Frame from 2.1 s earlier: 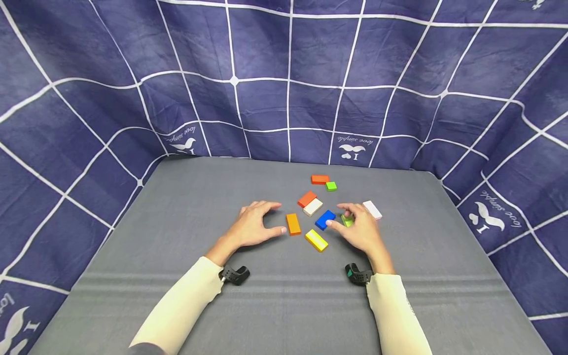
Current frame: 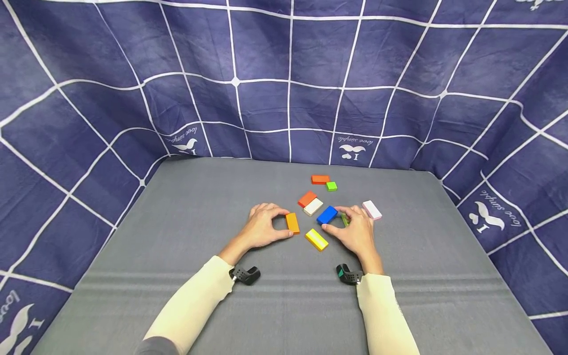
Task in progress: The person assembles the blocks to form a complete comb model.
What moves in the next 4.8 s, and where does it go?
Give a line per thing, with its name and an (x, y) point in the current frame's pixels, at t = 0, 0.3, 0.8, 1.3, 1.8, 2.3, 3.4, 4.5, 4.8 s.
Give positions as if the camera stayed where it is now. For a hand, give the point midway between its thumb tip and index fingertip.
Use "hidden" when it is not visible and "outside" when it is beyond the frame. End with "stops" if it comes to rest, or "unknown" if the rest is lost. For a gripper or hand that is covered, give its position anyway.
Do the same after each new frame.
orange rectangular block: (292, 223) (289, 218) (282, 212) (266, 207) (254, 200) (245, 199) (243, 207) stops
blue rectangular block: (327, 216) (324, 213) (316, 211) (296, 212) (271, 217) (251, 224) (241, 231) stops
left hand: (288, 225) (285, 221) (276, 214) (260, 209) (248, 202) (239, 202) (238, 208) stops
right hand: (327, 219) (325, 218) (316, 216) (295, 216) (270, 222) (248, 230) (238, 234) (243, 232) (243, 232)

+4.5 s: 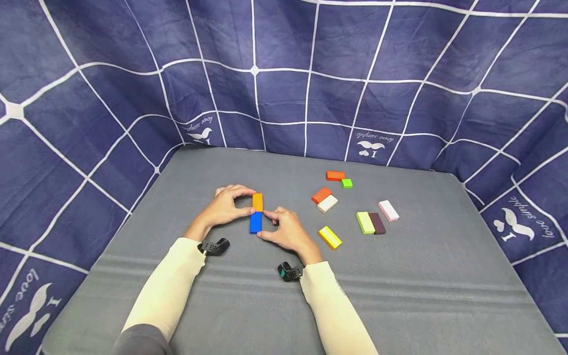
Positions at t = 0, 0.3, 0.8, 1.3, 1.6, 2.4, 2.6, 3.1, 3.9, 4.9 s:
left hand: (251, 203) (252, 204) (252, 201) (251, 202) (252, 209) (253, 217) stops
right hand: (255, 225) (255, 225) (254, 226) (254, 225) (254, 225) (268, 212) (282, 205) (320, 200) (326, 204) (328, 206)

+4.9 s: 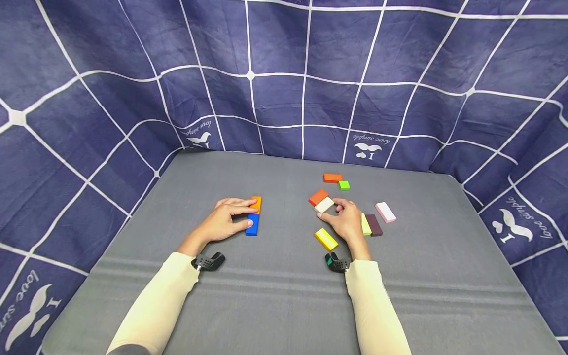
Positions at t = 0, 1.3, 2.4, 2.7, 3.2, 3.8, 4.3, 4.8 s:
cream-white rectangular block: (324, 205) (318, 195) (268, 211) (257, 222) (249, 235) (249, 241) stops
right hand: (324, 208) (317, 199) (264, 217) (255, 227) (246, 241) (246, 246) stops

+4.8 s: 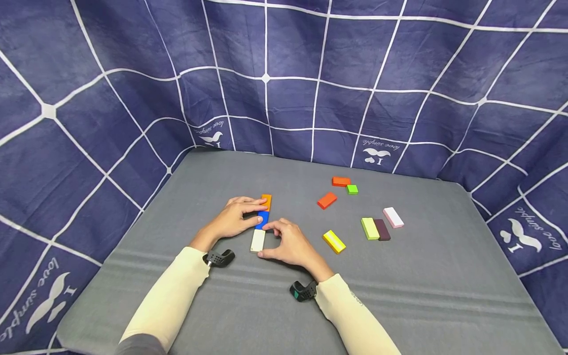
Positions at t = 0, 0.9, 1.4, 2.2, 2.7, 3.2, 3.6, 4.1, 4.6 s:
right hand: (256, 245) (270, 222) (311, 191) (348, 186) (349, 187) (350, 190) (351, 189) (352, 183) (347, 180)

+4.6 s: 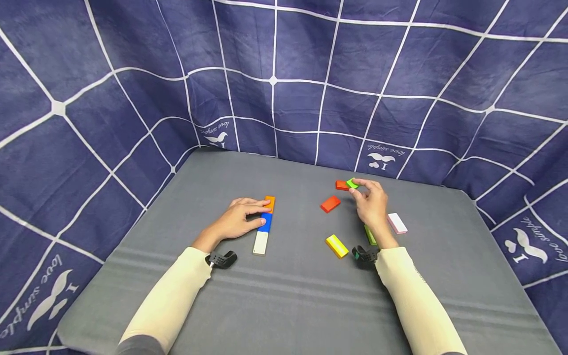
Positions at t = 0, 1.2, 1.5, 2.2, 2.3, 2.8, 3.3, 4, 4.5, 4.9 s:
small green square block: (352, 183) (298, 209) (280, 222) (260, 251) (259, 253) (259, 256) stops
right hand: (352, 185) (294, 214) (276, 228) (253, 258) (253, 260) (253, 263) (251, 267) (251, 267) (272, 253) (296, 239)

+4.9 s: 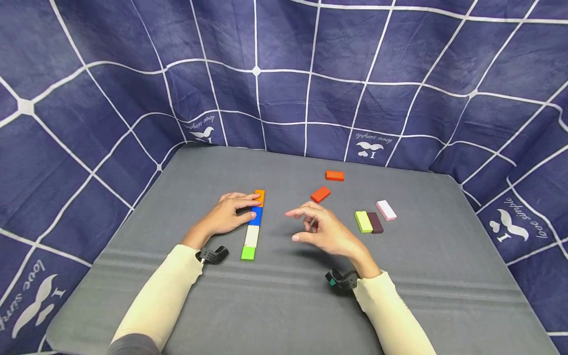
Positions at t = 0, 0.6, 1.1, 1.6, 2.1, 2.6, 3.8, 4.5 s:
yellow rectangular block: (328, 235) (328, 235) (328, 235) (328, 235) (328, 236) (325, 234) (303, 218) (283, 215)
right hand: (286, 231) (324, 226) (325, 237) (325, 239) (325, 239) (323, 238) (301, 223) (279, 221)

